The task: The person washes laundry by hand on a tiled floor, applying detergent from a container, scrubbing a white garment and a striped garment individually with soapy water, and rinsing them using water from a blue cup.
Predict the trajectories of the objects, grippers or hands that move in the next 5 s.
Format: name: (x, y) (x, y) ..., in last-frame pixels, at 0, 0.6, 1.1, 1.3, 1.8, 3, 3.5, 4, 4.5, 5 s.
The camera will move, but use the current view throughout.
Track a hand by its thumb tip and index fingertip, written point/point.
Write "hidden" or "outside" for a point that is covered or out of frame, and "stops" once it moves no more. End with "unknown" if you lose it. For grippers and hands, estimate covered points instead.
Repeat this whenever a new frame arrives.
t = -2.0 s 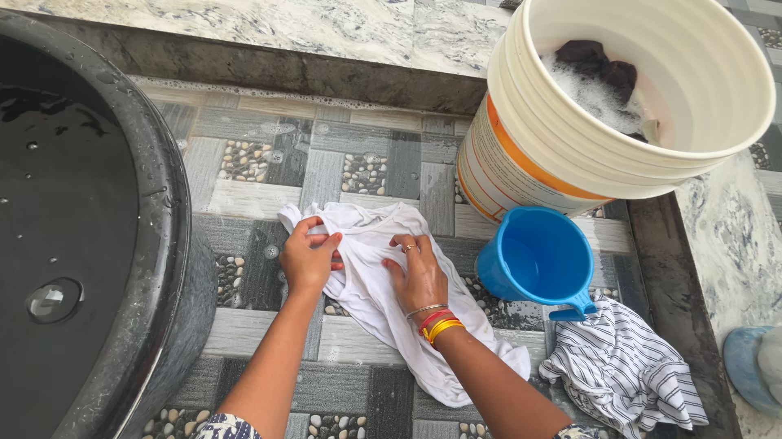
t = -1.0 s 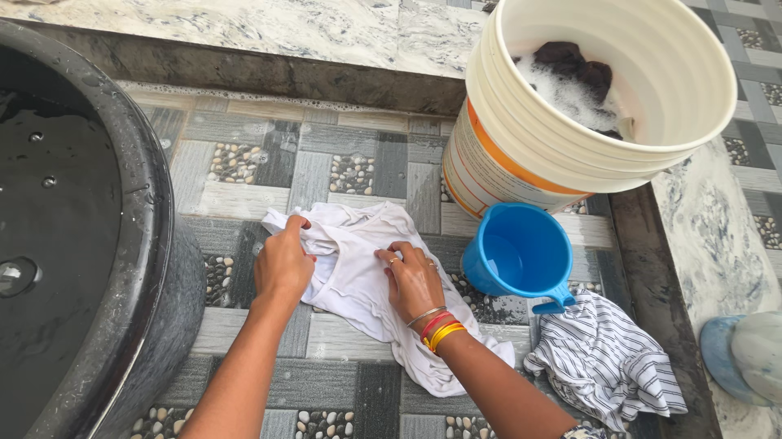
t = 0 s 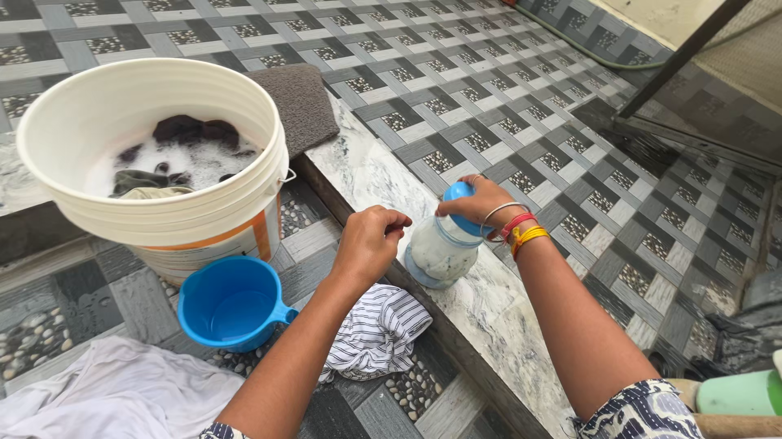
white garment: (122, 396) (122, 396) (122, 396) (122, 396) (122, 396) outside outside outside outside outside
blue jar lid: (466, 207) (509, 227) (487, 227) (458, 215) (440, 226) hidden hidden hidden hidden hidden
left hand: (398, 230)/(408, 220) (484, 234)/(479, 228) (450, 214)/(451, 212) (392, 224)/(390, 219) (311, 248)/(307, 243) (52, 393)/(69, 381) (57, 403)/(67, 383) (61, 414)/(71, 396) outside outside
right hand: (439, 211)/(466, 183) (502, 198)/(493, 212) (476, 189)/(470, 195) (433, 208)/(454, 196) (406, 233)/(441, 183) outside/(78, 369) outside/(88, 359) outside/(88, 360) outside/(38, 415) outside/(80, 399)

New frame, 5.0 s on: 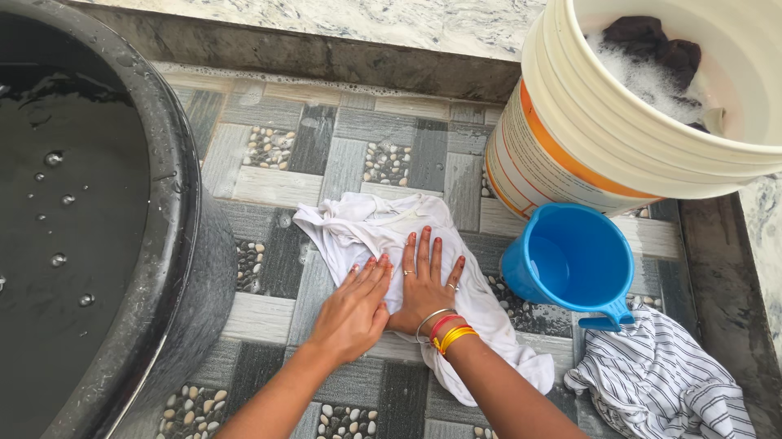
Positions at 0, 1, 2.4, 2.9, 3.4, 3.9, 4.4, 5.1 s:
white garment: (397, 280) (425, 291) (420, 257) (415, 258) (412, 260) (425, 276) (421, 267) (430, 270)
left hand: (373, 294)/(380, 257) (416, 181)/(411, 184) (414, 162)/(411, 171) (400, 136)/(394, 143) (406, 166)/(403, 175) (398, 150)/(394, 160) (398, 153)/(393, 163) (409, 169)/(399, 179)
right hand: (369, 326)/(417, 232) (384, 289)/(439, 220) (386, 265)/(434, 206) (386, 273)/(439, 213) (383, 263)/(440, 203) (384, 274)/(432, 216) (387, 275)/(442, 213) (385, 275)/(432, 213)

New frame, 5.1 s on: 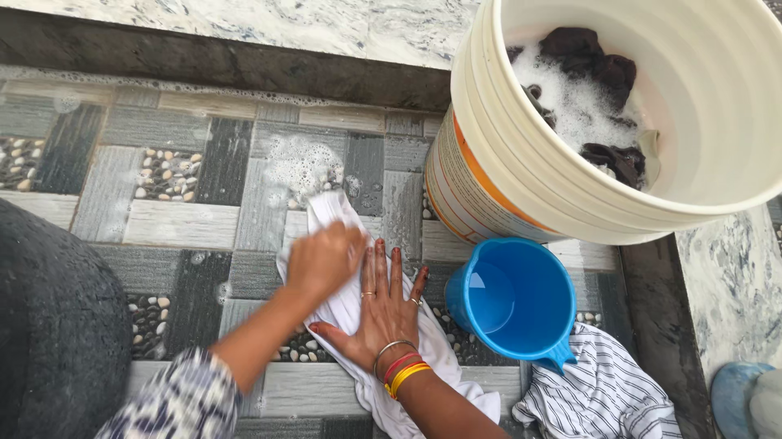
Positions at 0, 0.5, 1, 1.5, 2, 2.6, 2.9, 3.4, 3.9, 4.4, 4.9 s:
white garment: (373, 311) (360, 291) (360, 300) (355, 287) (364, 314) (356, 298) (347, 285) (361, 290) (346, 277) (373, 320) (359, 315)
left hand: (343, 201)/(333, 211) (322, 177)/(315, 191) (336, 201)/(333, 214) (331, 171)/(325, 186) (344, 198)/(340, 209) (338, 186)/(331, 200) (318, 149)/(309, 166) (361, 230)/(350, 238) (303, 152)/(298, 152) (307, 211)/(311, 237) (275, 263)/(276, 254)
right hand: (318, 329)/(370, 253) (314, 317)/(364, 242) (317, 326)/(360, 247) (314, 325)/(358, 249) (310, 323)/(343, 248) (311, 318)/(355, 245) (312, 314)/(356, 242) (306, 314)/(354, 238) (307, 306)/(350, 239) (352, 271)/(351, 241) (383, 238)/(372, 261)

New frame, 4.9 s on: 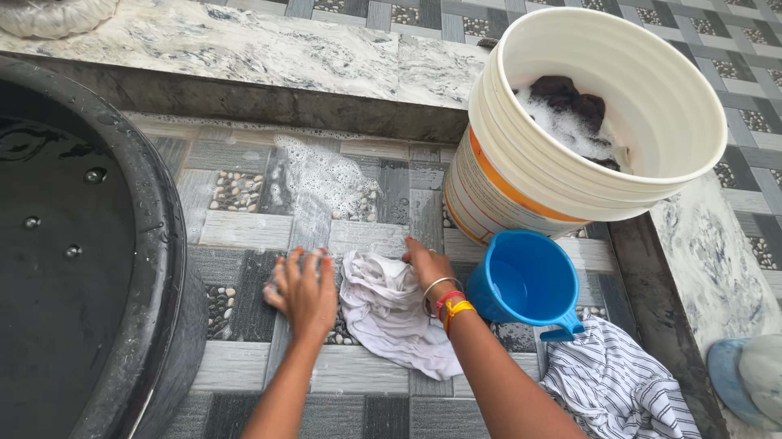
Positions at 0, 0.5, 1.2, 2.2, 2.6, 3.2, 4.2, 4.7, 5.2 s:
white garment: (391, 311) (385, 277) (374, 278) (370, 308) (368, 317) (363, 278) (365, 302) (362, 286) (361, 266)
left hand: (326, 260)/(323, 256) (374, 226)/(357, 235) (352, 244)/(343, 246) (345, 235)/(337, 239) (343, 225)/(347, 244) (346, 250)/(345, 251) (337, 260)/(351, 280) (344, 257)/(352, 267) (352, 242)/(347, 250)
right hand: (410, 242)/(399, 265) (387, 243)/(396, 230) (366, 261)/(377, 249) (369, 245)/(383, 245) (355, 233)/(359, 238) (361, 245)/(369, 248) (373, 256)/(369, 268) (365, 249)/(369, 261) (366, 236)/(370, 251)

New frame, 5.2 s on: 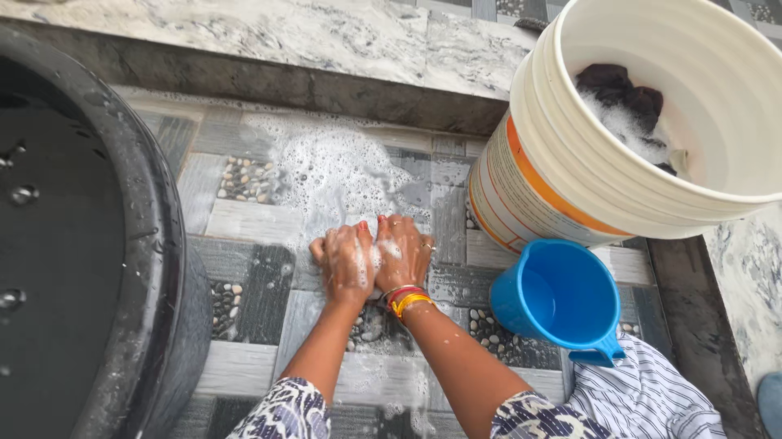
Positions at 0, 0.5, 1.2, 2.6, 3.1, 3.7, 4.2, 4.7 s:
white garment: (374, 259) (371, 253) (343, 348) (389, 207) (472, 331) (480, 349) (461, 372) (461, 372)
blue plastic mug: (558, 295) (558, 295) (558, 295) (558, 295) (558, 295) (558, 295) (551, 295) (509, 311)
left hand: (365, 233)/(360, 241) (375, 215)/(365, 222) (338, 205)/(409, 227) (371, 144)/(353, 175) (447, 300)/(413, 225) (465, 276)/(430, 263) (519, 308)/(489, 288) (461, 256)/(466, 216)
right hand: (380, 227)/(384, 242) (376, 230)/(385, 230) (305, 374)/(292, 277) (413, 116)/(404, 135) (463, 276)/(460, 256) (550, 271)/(529, 267) (510, 304)/(497, 298) (537, 268)/(522, 254)

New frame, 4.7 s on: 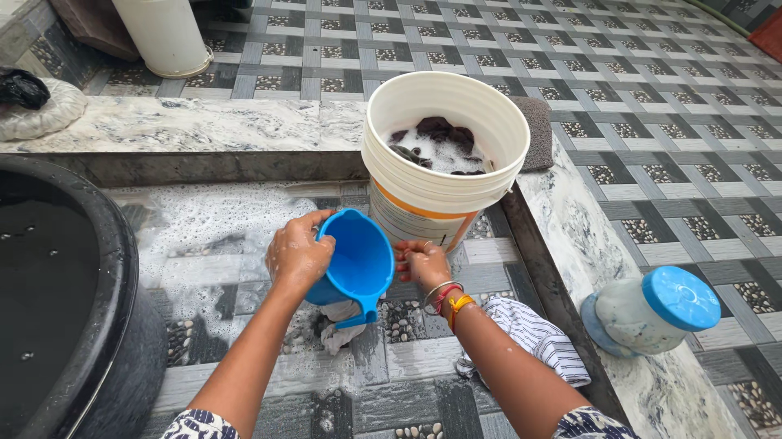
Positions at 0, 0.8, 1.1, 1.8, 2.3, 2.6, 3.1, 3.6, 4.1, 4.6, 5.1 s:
white garment: (340, 327) (340, 327) (340, 327) (340, 327) (340, 327) (340, 327) (340, 327) (340, 327) (328, 300) (316, 301) (322, 308)
blue plastic mug: (349, 259) (273, 239) (266, 205) outside outside outside outside (242, 278) (268, 277) (252, 258) (283, 234)
left hand: (329, 241)/(330, 217) (314, 217)/(317, 201) (263, 188)/(207, 154) outside outside outside outside (222, 253)/(230, 244) (267, 261)/(263, 252) (274, 244)/(269, 233) (261, 238)/(255, 213)
right hand: (404, 251)/(395, 245) (339, 239)/(332, 250) (308, 204)/(307, 203) (52, 253)/(50, 231) (58, 269)/(53, 238) (59, 256)/(57, 217) (134, 161)/(123, 163) (352, 263)/(361, 254) (342, 295)/(345, 267) (321, 300)/(336, 267) (349, 218)/(346, 234)

